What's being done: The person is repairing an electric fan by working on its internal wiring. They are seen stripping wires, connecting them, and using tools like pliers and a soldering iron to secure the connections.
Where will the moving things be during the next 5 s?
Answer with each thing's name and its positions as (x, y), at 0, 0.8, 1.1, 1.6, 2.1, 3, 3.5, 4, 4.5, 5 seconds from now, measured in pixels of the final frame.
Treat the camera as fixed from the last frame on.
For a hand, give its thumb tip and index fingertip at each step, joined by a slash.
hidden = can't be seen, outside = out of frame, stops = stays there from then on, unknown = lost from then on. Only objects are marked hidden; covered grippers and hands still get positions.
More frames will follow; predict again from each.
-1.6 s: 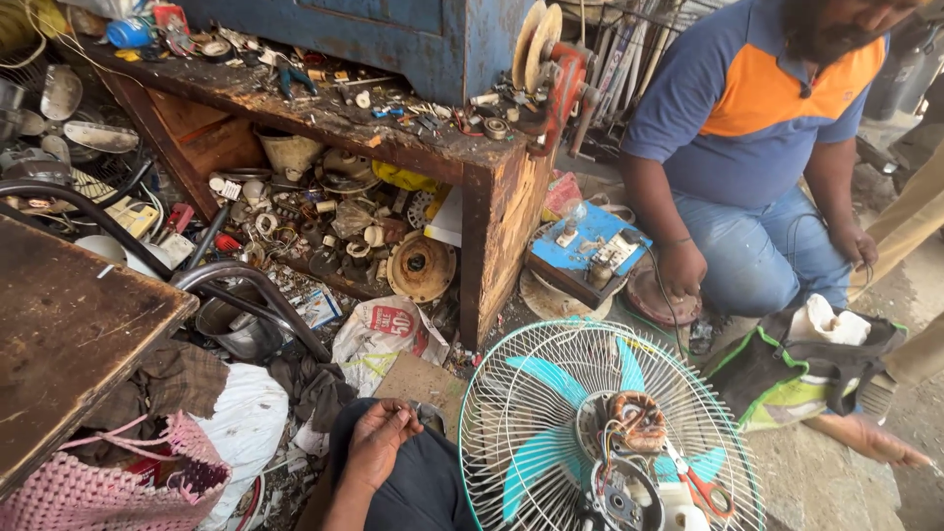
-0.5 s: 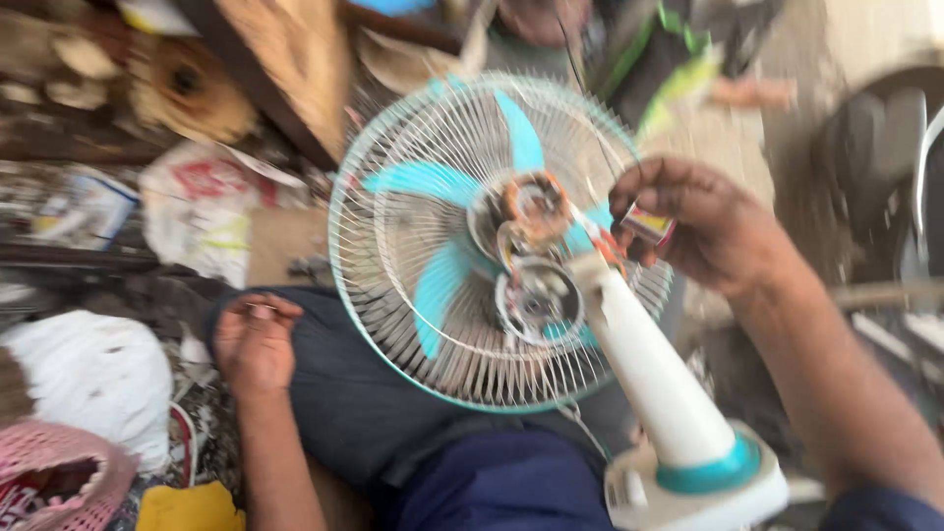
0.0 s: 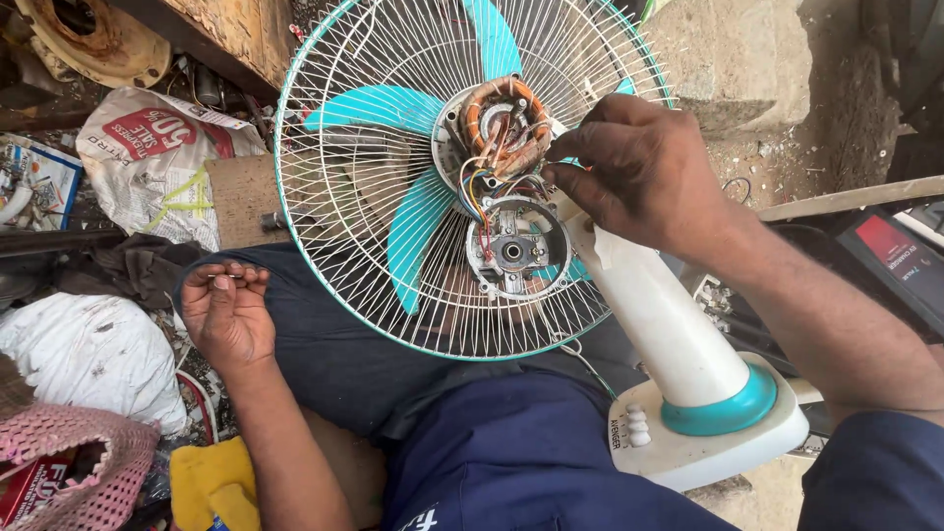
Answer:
small yellow and red matchbox: hidden hidden hidden (716, 80) (697, 83) (570, 234) (563, 234) (563, 233) (624, 157) (610, 129)
matchstick: (227, 276) hidden hidden hidden hidden (507, 256) (531, 254) (527, 239) (510, 229) (519, 187)
left hand: (224, 274)/(214, 268) (231, 258)/(227, 247) (239, 239)/(240, 229) (242, 226)/(247, 215) (239, 228)/(244, 216) (501, 268)/(491, 263) (525, 267)/(516, 260) (521, 260)/(511, 259) (498, 239)/(496, 227) (503, 197)/(500, 186)
right hand: (560, 177)/(556, 152) (579, 185)/(572, 172) (687, 114)/(687, 93) (722, 85)/(713, 44) (708, 86)/(695, 53) (582, 267)/(558, 218) (576, 277)/(559, 227) (576, 270)/(560, 222) (622, 193)/(613, 154) (618, 144)/(592, 115)

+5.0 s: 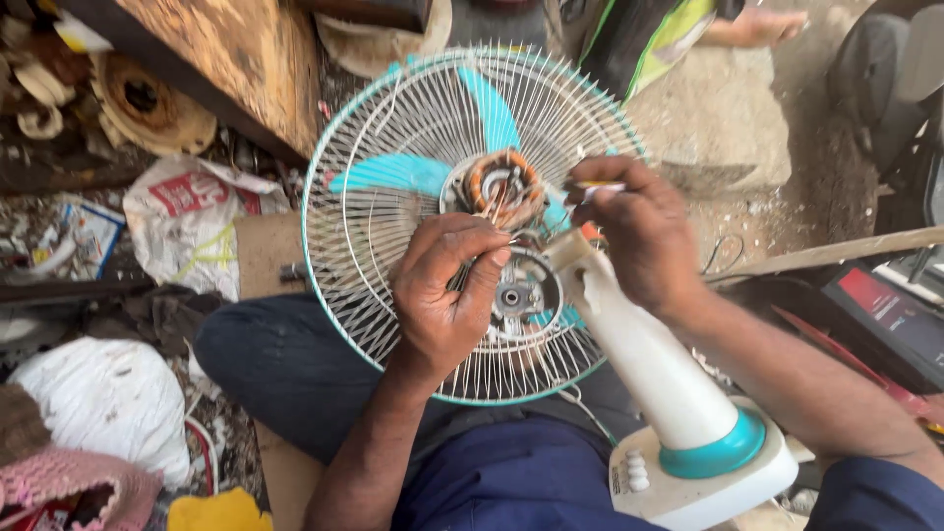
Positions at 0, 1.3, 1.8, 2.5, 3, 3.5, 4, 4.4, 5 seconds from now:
small yellow and red matchbox: (597, 190) (549, 225) (545, 211) (547, 221) (554, 218) (557, 238) (554, 186) (515, 180) (511, 184)
matchstick: (516, 239) hidden hidden hidden (508, 220) (509, 225) (509, 230) (499, 250) (495, 242)
left hand: (503, 248)/(500, 238) (523, 255)/(523, 245) (535, 263)/(540, 247) (516, 255)/(518, 245) (500, 247)/(497, 236) (479, 195)/(485, 184) (495, 236)/(496, 224) (486, 257)/(484, 246) (485, 251)/(486, 244)
right hand: (605, 203)/(581, 179) (547, 247)/(541, 218) (540, 229)/(542, 206) (547, 247)/(547, 213) (560, 243)/(557, 214) (582, 254)/(574, 223) (571, 198)/(562, 177) (535, 180)/(504, 173) (551, 182)/(512, 178)

